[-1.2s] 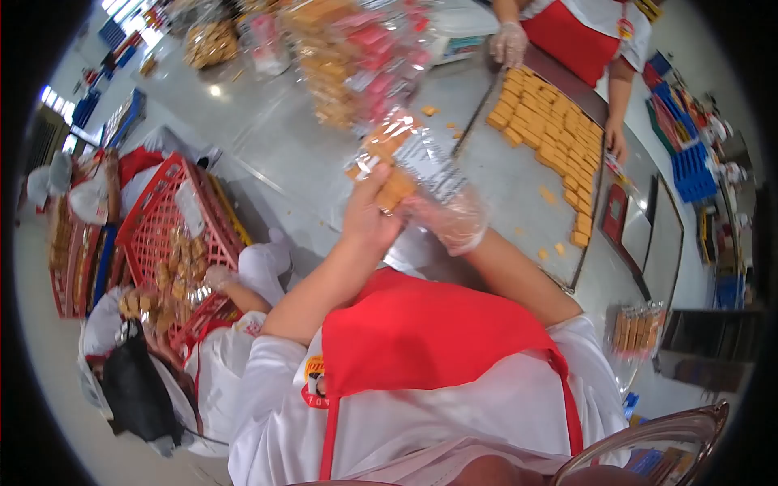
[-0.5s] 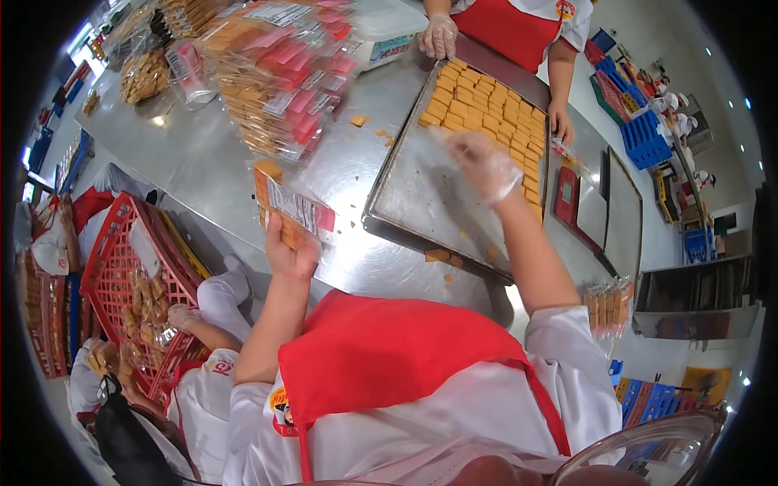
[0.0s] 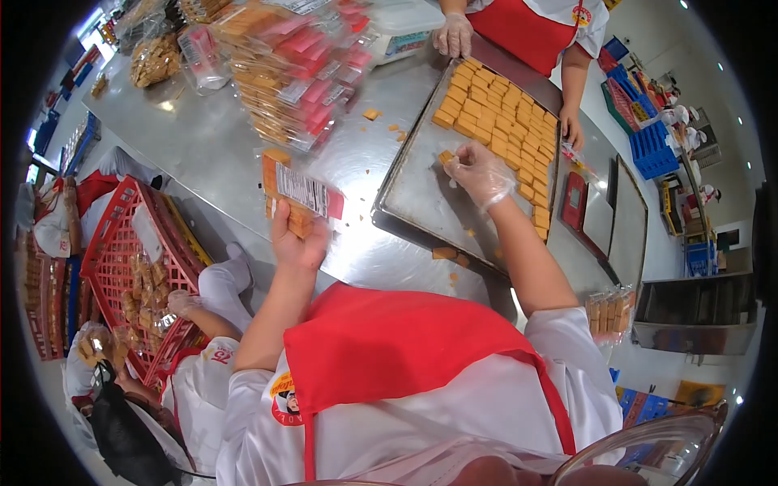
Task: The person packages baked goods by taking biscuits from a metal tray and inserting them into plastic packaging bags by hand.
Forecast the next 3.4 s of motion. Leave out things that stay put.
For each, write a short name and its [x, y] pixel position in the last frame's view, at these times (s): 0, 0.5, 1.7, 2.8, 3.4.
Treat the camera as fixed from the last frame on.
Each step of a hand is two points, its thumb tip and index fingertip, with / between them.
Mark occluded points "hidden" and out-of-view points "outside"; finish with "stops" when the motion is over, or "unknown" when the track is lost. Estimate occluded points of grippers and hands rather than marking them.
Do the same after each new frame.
clear plastic bag of biscuits with nutrition label: [298, 194] [236, 140] [292, 188] [291, 195] [285, 185]
small single biscuit: [446, 157] [314, 192] hidden hidden hidden
small stack of biscuits: hidden hidden hidden [446, 130] [406, 158]
left hand: [282, 205]/[290, 186] [221, 156]/[223, 130] [275, 199]/[282, 179] [276, 208]/[282, 182] [269, 205]/[273, 179]
right hand: [452, 163]/[454, 161] [316, 221]/[334, 198] [481, 142]/[488, 139] [446, 141]/[458, 122] [402, 184]/[419, 138]

